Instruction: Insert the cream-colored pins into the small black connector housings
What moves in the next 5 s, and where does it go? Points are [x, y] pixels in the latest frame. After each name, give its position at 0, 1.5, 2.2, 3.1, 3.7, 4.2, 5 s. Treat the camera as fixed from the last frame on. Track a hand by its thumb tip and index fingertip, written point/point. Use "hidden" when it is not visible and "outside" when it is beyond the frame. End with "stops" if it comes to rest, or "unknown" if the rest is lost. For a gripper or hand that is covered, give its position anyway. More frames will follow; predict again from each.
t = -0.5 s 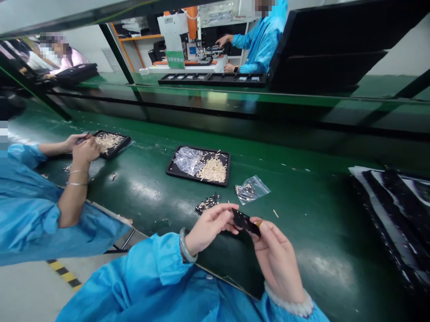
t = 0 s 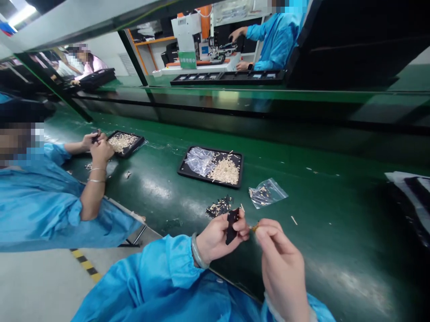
small black connector housing: [232, 225] [238, 231] [244, 235] [246, 237] [242, 242] [241, 246] [244, 241]
left hand: [240, 218]/[242, 216] [237, 217]/[239, 225] [235, 225]/[237, 225] [236, 237]/[237, 236] [248, 227]/[250, 233] [250, 239]/[257, 250] [250, 238]/[255, 240]
right hand: [257, 229]/[257, 237] [247, 231]/[247, 238] [261, 236]/[255, 236] [256, 238]/[256, 237] [261, 234]/[255, 228] [259, 234]/[254, 233] [264, 239]/[257, 239]

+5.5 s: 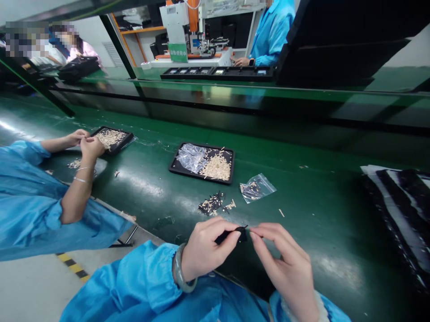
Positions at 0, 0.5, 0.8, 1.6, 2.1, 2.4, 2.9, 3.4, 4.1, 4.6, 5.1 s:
left hand: [237, 234]/[243, 232] [236, 235]/[241, 235] [235, 234]/[239, 233] [235, 233]/[239, 234] [235, 235]/[240, 232] [234, 235]/[240, 232] [231, 239]/[238, 235] [230, 245]/[239, 242] [234, 232]/[235, 235] [232, 231]/[234, 234] [234, 233]/[234, 238]
right hand: [255, 236]/[250, 234] [250, 237]/[244, 235] [246, 233]/[243, 236] [248, 234]/[248, 241] [246, 230]/[249, 238] [248, 228]/[248, 240] [246, 234]/[246, 244] [243, 235]/[246, 246] [243, 240]/[238, 234] [241, 236]/[240, 230] [242, 231]/[238, 232]

